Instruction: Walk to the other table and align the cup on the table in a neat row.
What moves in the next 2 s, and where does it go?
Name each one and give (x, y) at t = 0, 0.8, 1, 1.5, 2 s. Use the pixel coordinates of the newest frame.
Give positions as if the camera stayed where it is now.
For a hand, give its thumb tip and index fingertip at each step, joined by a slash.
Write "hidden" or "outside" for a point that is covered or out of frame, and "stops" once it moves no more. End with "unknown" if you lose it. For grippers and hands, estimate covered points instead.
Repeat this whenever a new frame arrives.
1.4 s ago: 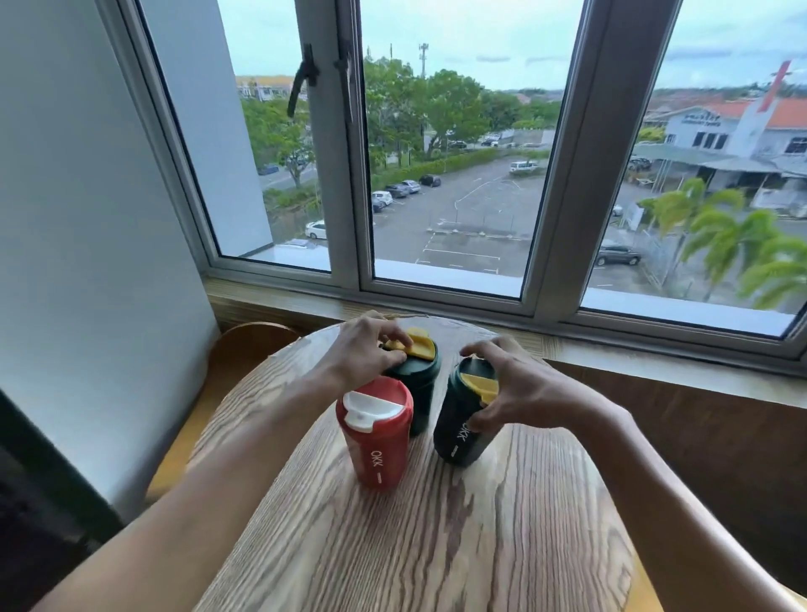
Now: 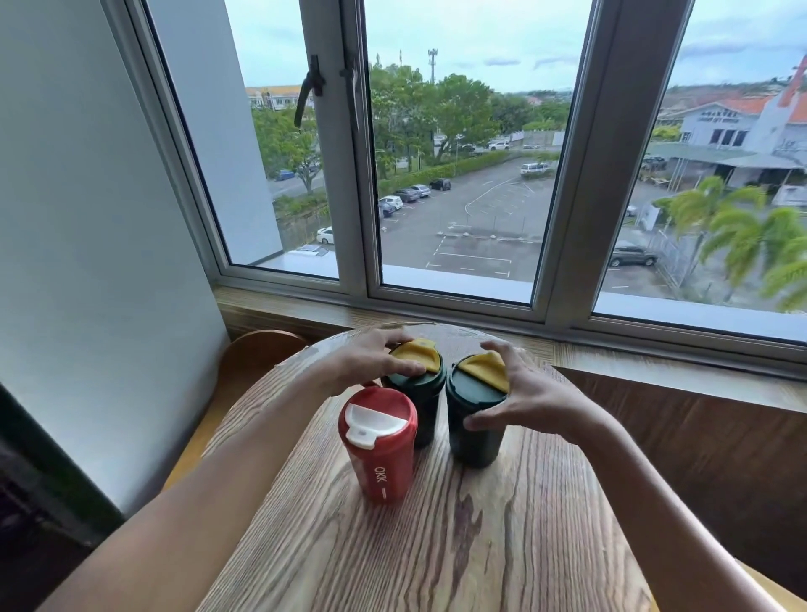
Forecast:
dark green cup with yellow lid flap: (416, 385) (384, 367) (372, 368) stops
dark green cup with yellow lid flap: (477, 409) (446, 399) (436, 399) stops
left hand: (425, 367)/(423, 343) (380, 358)/(386, 342) (367, 362)/(374, 347) (370, 364)/(377, 345) (374, 356)/(377, 342)
right hand: (466, 426)/(473, 345) (444, 416)/(446, 342) (435, 418)/(435, 342) (434, 424)/(433, 349) (425, 415)/(429, 344)

